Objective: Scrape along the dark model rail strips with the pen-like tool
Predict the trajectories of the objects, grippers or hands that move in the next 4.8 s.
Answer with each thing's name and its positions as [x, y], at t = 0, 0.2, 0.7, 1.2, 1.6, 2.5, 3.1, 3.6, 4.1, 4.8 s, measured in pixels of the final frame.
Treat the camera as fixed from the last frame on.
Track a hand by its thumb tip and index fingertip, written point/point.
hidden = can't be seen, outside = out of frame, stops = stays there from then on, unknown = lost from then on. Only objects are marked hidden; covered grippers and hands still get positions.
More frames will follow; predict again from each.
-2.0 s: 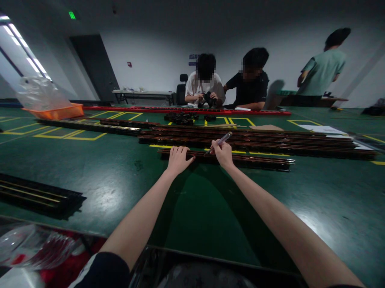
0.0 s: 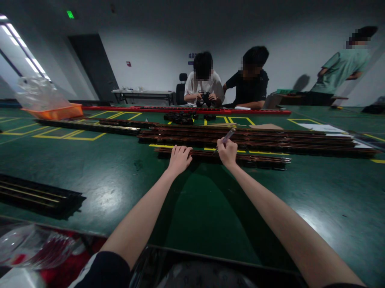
dark model rail strip: [221, 159] [221, 158] [217, 158] [213, 157] [213, 157] [210, 156] [210, 156] [210, 156] [210, 156] [204, 156]
right hand: [219, 139]/[218, 147] [221, 139]/[220, 147] [215, 139]/[215, 148] [211, 140]/[211, 148] [212, 139]/[211, 147] [214, 139]/[214, 147] [218, 139]/[217, 147] [220, 138]/[219, 146] [219, 138]/[218, 146] [213, 139]/[213, 148]

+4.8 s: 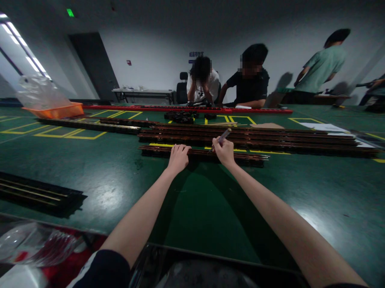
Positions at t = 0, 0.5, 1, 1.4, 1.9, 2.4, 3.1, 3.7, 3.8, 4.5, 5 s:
dark model rail strip: [204, 155] [201, 154] [201, 154] [199, 154] [197, 154] [197, 154] [197, 154] [196, 154] [195, 154] [189, 153] [189, 153]
left hand: [185, 155]/[191, 149] [183, 155]/[190, 149] [196, 155]/[189, 150] [192, 154]/[189, 148] [190, 154]/[191, 148] [190, 154]/[191, 148] [190, 154]/[191, 149] [189, 154]/[191, 149] [189, 154]/[190, 149] [183, 154]/[190, 148] [194, 155]/[192, 148]

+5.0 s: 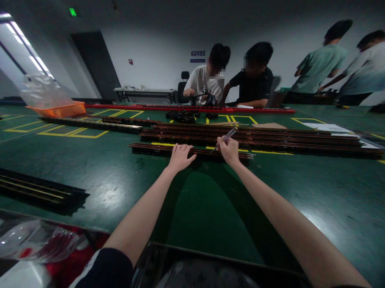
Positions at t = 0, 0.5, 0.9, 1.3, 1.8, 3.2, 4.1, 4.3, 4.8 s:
dark model rail strip: [191, 153] [190, 153] [188, 153] [188, 153] [188, 153] [187, 153] [180, 152] stops
left hand: [195, 154]/[193, 148] [196, 155]/[191, 148] [196, 155]/[190, 149] [194, 154]/[190, 148] [194, 155]/[191, 148] [193, 154]/[191, 148] [188, 153]/[192, 148] [187, 153]/[192, 148] [183, 154]/[191, 148]

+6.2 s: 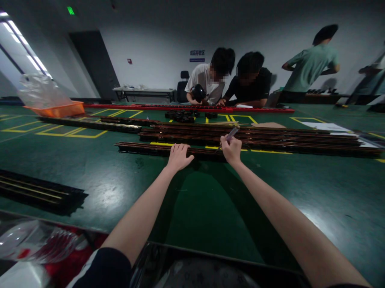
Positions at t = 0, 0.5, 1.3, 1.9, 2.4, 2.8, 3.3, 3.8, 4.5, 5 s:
purple pen-like scraping tool: [229, 137] [230, 137] [230, 136] [231, 137] [231, 137] [232, 137] [233, 137] [233, 136] [238, 136] [234, 136]
right hand: [222, 136]/[221, 144] [224, 137]/[222, 144] [224, 137]/[222, 144] [224, 136]/[223, 144] [224, 137]/[223, 144] [225, 137]/[223, 144] [226, 136]/[224, 143] [226, 137]/[225, 144] [231, 136]/[230, 143] [228, 136]/[226, 142]

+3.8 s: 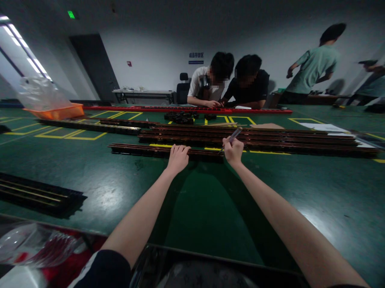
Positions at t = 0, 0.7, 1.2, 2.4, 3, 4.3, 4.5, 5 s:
dark model rail strip: [168, 152] [168, 152] [168, 152] [172, 152] [183, 152] [212, 155] [212, 153] [223, 154]
purple pen-like scraping tool: [232, 138] [236, 137] [233, 138] [209, 151] [210, 152] [221, 152] [224, 152] [229, 153]
left hand: [186, 154]/[191, 149] [186, 154]/[191, 149] [186, 154]/[188, 149] [191, 154]/[191, 148] [193, 156]/[191, 148] [193, 156]/[191, 149] [194, 156]/[193, 150] [203, 157]/[200, 150]
right hand: [225, 138]/[223, 145] [230, 138]/[228, 144] [227, 138]/[225, 144] [206, 157]/[206, 152] [205, 157]/[207, 152] [217, 161]/[217, 154] [218, 160]/[219, 156] [223, 158]/[225, 155]

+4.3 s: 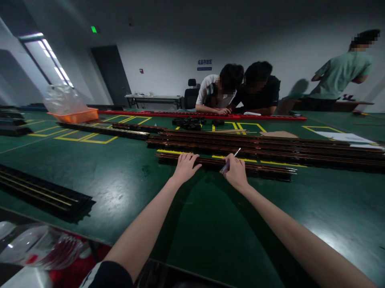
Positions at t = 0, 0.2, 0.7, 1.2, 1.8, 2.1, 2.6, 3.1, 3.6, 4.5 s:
dark model rail strip: [220, 165] [221, 164] [232, 165] [249, 166] [248, 163] [244, 164] [246, 158] [232, 151] stops
purple pen-like scraping tool: [230, 162] [232, 162] [238, 163] [244, 164] [241, 166] [242, 166] [239, 167] [231, 143] [206, 141] [205, 148]
left hand: [201, 164]/[199, 156] [201, 164]/[200, 157] [210, 165]/[208, 158] [204, 164]/[197, 155] [206, 164]/[197, 159] [204, 163]/[195, 156] [182, 153]/[186, 158] stops
right hand: [225, 170]/[225, 164] [226, 169]/[227, 165] [232, 167]/[233, 164] [241, 172]/[239, 166] [236, 170]/[235, 167] [235, 171]/[235, 167] [233, 167]/[231, 165] [220, 140]/[216, 147] [199, 139]/[199, 146] [199, 146]/[197, 151]

